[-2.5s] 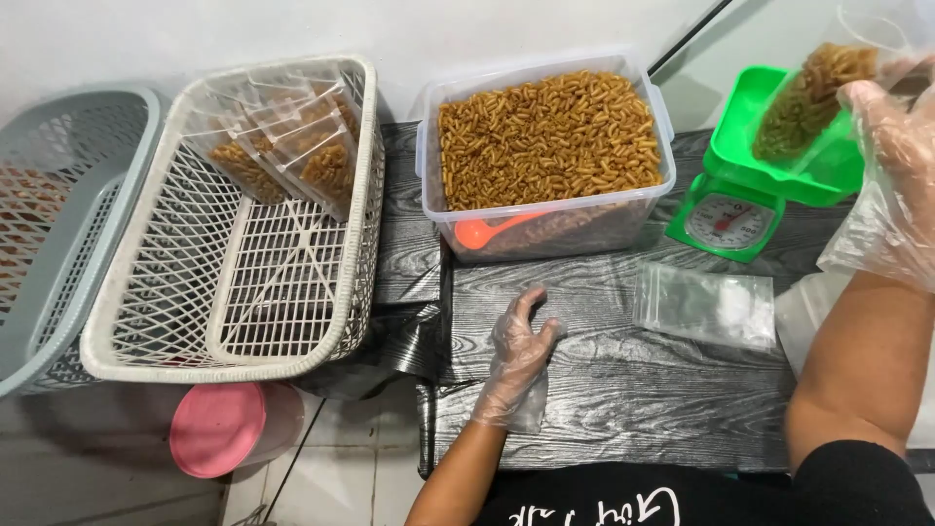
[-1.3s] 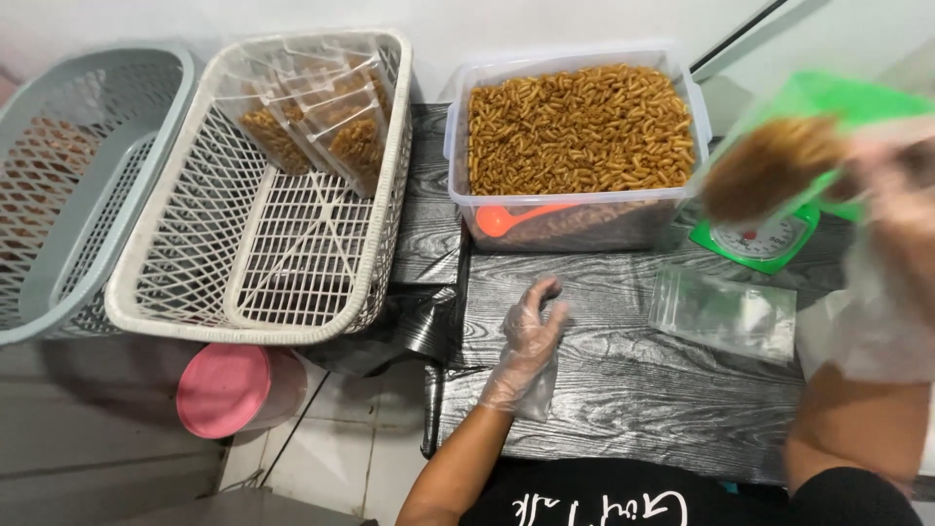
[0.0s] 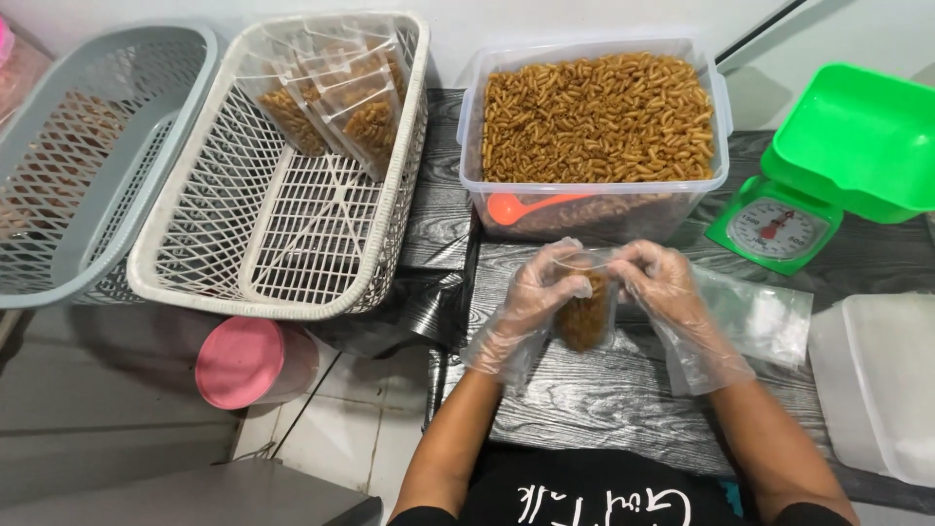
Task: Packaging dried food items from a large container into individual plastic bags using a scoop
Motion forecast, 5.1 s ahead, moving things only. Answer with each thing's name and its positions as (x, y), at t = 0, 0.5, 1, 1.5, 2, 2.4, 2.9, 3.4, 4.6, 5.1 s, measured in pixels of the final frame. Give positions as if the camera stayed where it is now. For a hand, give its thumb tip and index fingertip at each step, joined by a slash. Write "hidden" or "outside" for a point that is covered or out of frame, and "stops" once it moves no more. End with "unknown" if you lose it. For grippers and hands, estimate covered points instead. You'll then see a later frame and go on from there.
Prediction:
clear plastic bag filled with dried snacks: (583, 304) (580, 316) (580, 324) (576, 327) (576, 334) stops
left hand: (587, 284)/(577, 247) (578, 279)/(578, 259) (575, 278)/(577, 272) (565, 283)/(574, 282) (576, 285)/(580, 287) (585, 292)/(584, 290) (588, 297)/(586, 297) (573, 291)/(574, 288) (581, 286)/(579, 289) (581, 286)/(577, 287)
right hand: (609, 264)/(612, 264) (605, 264)/(610, 267) (601, 273)/(603, 273) (597, 276)/(598, 272) (593, 279)/(594, 276) (590, 289)/(589, 283) (587, 295)/(588, 288) (590, 288)/(589, 284) stops

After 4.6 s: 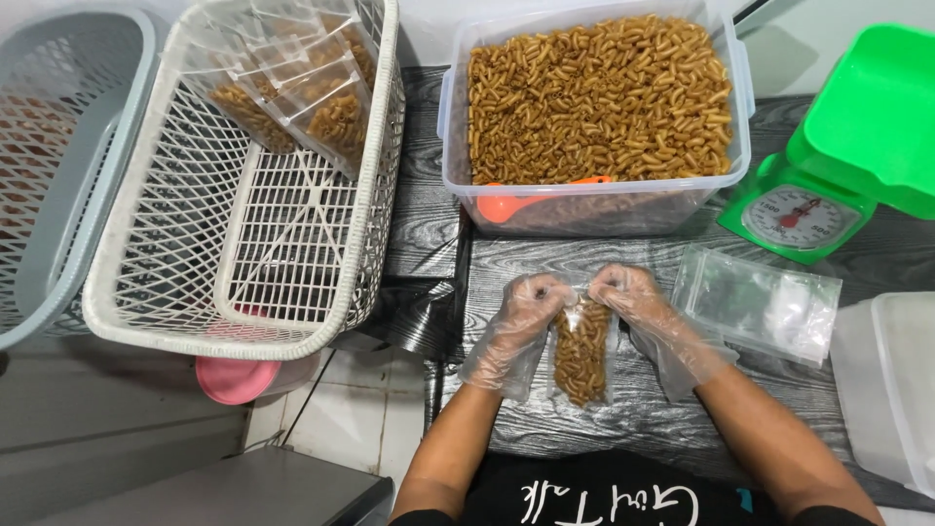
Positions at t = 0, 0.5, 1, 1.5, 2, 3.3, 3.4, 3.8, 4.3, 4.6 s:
clear plastic bag filled with dried snacks: (581, 345) (577, 344) (578, 347) (579, 349) (581, 352) (580, 329) (571, 332) (558, 355) (592, 308) (555, 291)
left hand: (580, 293)/(578, 294) (580, 292)/(577, 292) (580, 294)/(576, 289) (588, 295)/(583, 293) (591, 299)/(585, 297) (605, 301)/(595, 262) (614, 292)/(616, 274) (597, 317)/(601, 303) (590, 372)/(609, 297) (539, 387)/(562, 271)
right hand: (591, 288)/(591, 281) (592, 288)/(593, 277) (589, 290)/(590, 281) (585, 290)/(585, 285) (585, 298)/(587, 293) (624, 262)/(605, 264) (621, 266)/(597, 254) (597, 305)/(588, 307) (627, 266)/(624, 266) (591, 237)/(585, 239)

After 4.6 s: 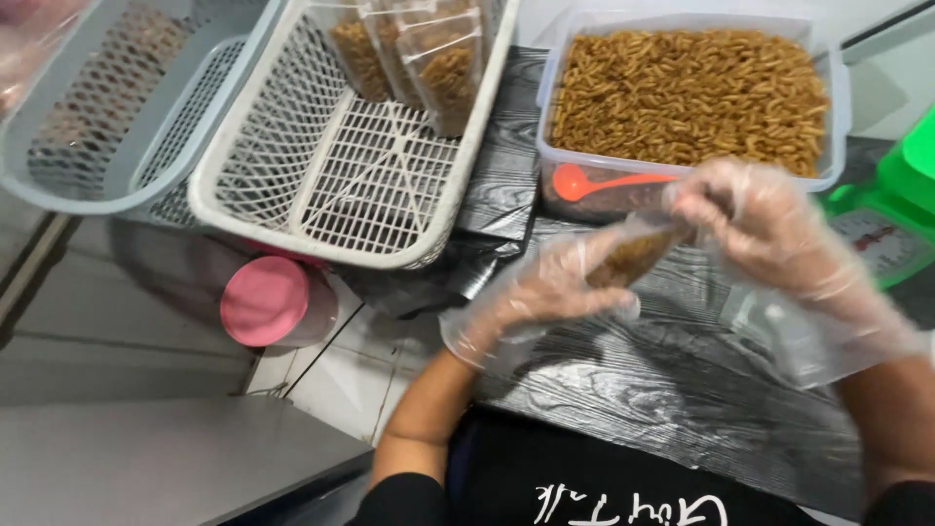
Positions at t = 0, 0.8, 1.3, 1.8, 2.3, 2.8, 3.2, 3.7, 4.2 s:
clear plastic bag filled with dried snacks: (634, 254) (346, 68) (349, 56) (351, 67) (354, 62) (359, 73) stops
clear plastic zip bag: hidden hidden hidden hidden hidden hidden hidden (803, 315) (780, 293)
left hand: (642, 306)/(676, 211) (336, 121)/(324, 102) (348, 126)/(352, 57) (355, 129)/(351, 64) (349, 103)/(350, 90) (354, 35)/outside (603, 125)/(650, 69) (722, 331)/(733, 260) (711, 325)/(708, 252)
right hand: (687, 203)/(679, 205) outside/(342, 16) outside (503, 32)/(510, 49) (663, 139)/(647, 127) (677, 159)/(664, 148) (810, 267)/(807, 259) (727, 345)/(759, 256) (752, 343)/(816, 238)

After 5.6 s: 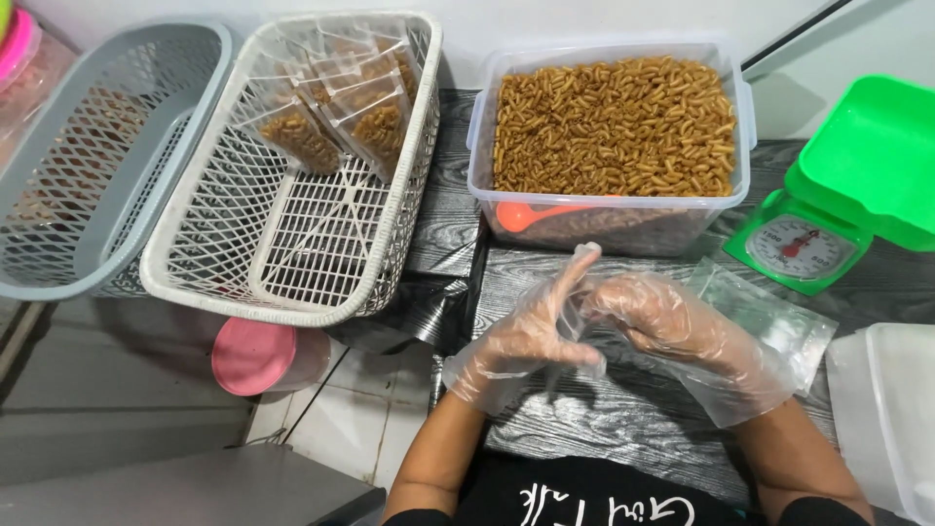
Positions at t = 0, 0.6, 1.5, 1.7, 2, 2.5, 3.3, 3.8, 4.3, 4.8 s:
clear plastic zip bag: (573, 333) (534, 288) (498, 244) stops
orange plastic scoop: (542, 213) (542, 213) (555, 205) (548, 177) (529, 175) (546, 172) (581, 160) (561, 115) (511, 182) (530, 144)
left hand: (595, 361)/(597, 248) (586, 270)/(564, 216) (540, 223)/(494, 170) (542, 227)/(497, 172) (543, 225)/(498, 171) (542, 226)/(499, 173) (532, 218)/(493, 167) (531, 209)/(482, 159) (542, 210)/(501, 164) (538, 221)/(496, 167)
right hand: (600, 315)/(587, 317) (587, 231)/(570, 209) (580, 204)/(582, 198) (560, 172)/(571, 164) (526, 186)/(523, 178) (532, 187)/(530, 186) (593, 124)/(595, 129) (597, 76)/(589, 93) (522, 195)/(524, 187) (543, 142)/(538, 137)

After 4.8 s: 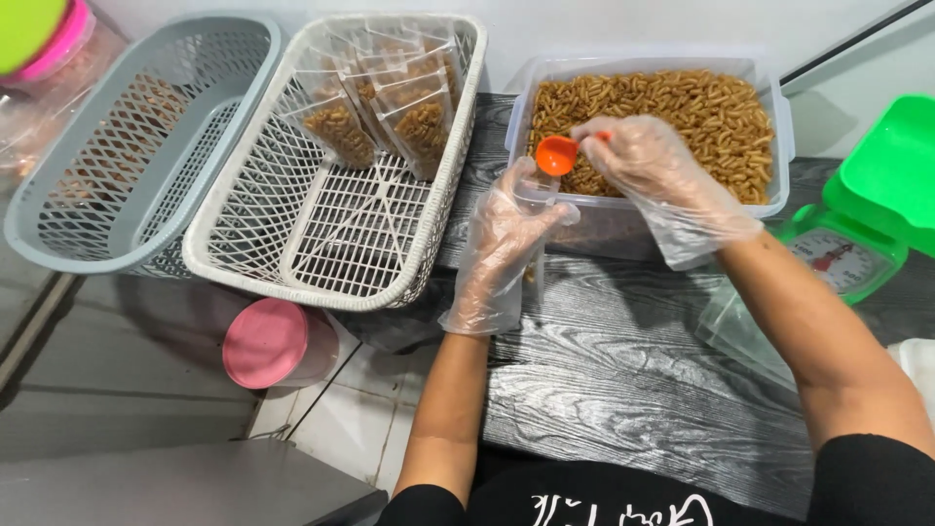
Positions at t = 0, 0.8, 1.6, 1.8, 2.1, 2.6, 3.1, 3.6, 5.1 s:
orange plastic scoop: (573, 148) (572, 174) (626, 130) (621, 116) (586, 141) (565, 171) (582, 136) (569, 173) (603, 174)
right hand: (587, 146)/(581, 141) (560, 183)/(562, 187) (672, 93)/(651, 99) (670, 74)/(652, 85) (631, 120)/(603, 133) (601, 190)/(571, 174) (590, 149)/(585, 141) (562, 181)/(566, 178) (589, 187)/(592, 188)

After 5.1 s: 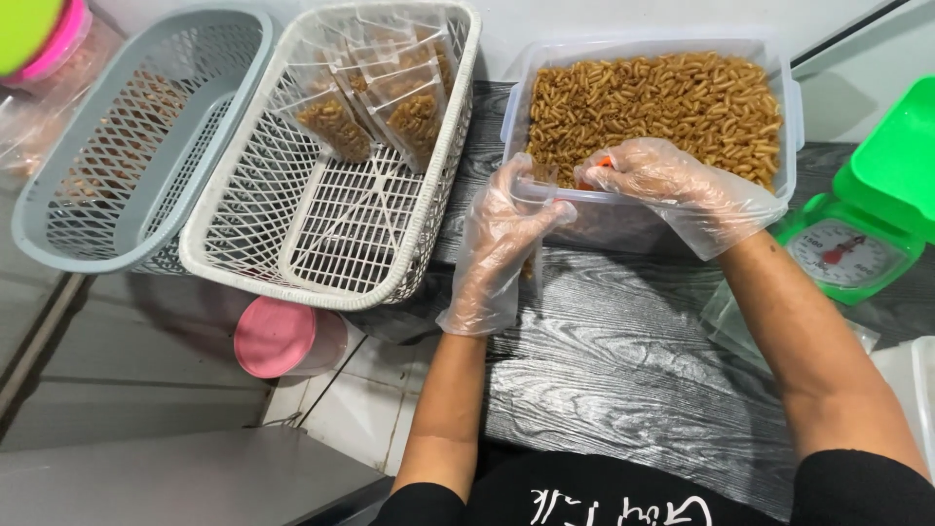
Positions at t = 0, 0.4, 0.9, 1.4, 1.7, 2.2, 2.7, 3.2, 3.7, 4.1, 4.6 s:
clear plastic zip bag: (530, 240) (521, 237) (514, 215) (532, 110) (556, 63) (574, 91) (576, 81) (532, 136) (543, 226) (542, 226) (527, 219)
orange plastic scoop: (599, 165) (598, 166) (597, 166) (597, 171) (589, 173) (576, 178) (570, 169) (607, 148) (602, 137) stops
left hand: (579, 215)/(536, 160) (590, 216)/(557, 172) (569, 183)/(538, 150) (585, 75)/(556, 19) (604, 29)/outside (620, 62)/(608, 13) (622, 47)/outside (587, 124)/(551, 47) (586, 209)/(528, 180) (581, 221)/(531, 201) (565, 206)/(508, 183)
right hand: (585, 179)/(589, 180) (585, 180)/(588, 174) (583, 179)/(592, 176) (587, 177)/(585, 184) (590, 175)/(596, 187) (582, 175)/(570, 181) (573, 162)/(566, 173) (613, 131)/(604, 149) (634, 100)/(623, 113) (648, 98)/(633, 105) (656, 98)/(642, 112)

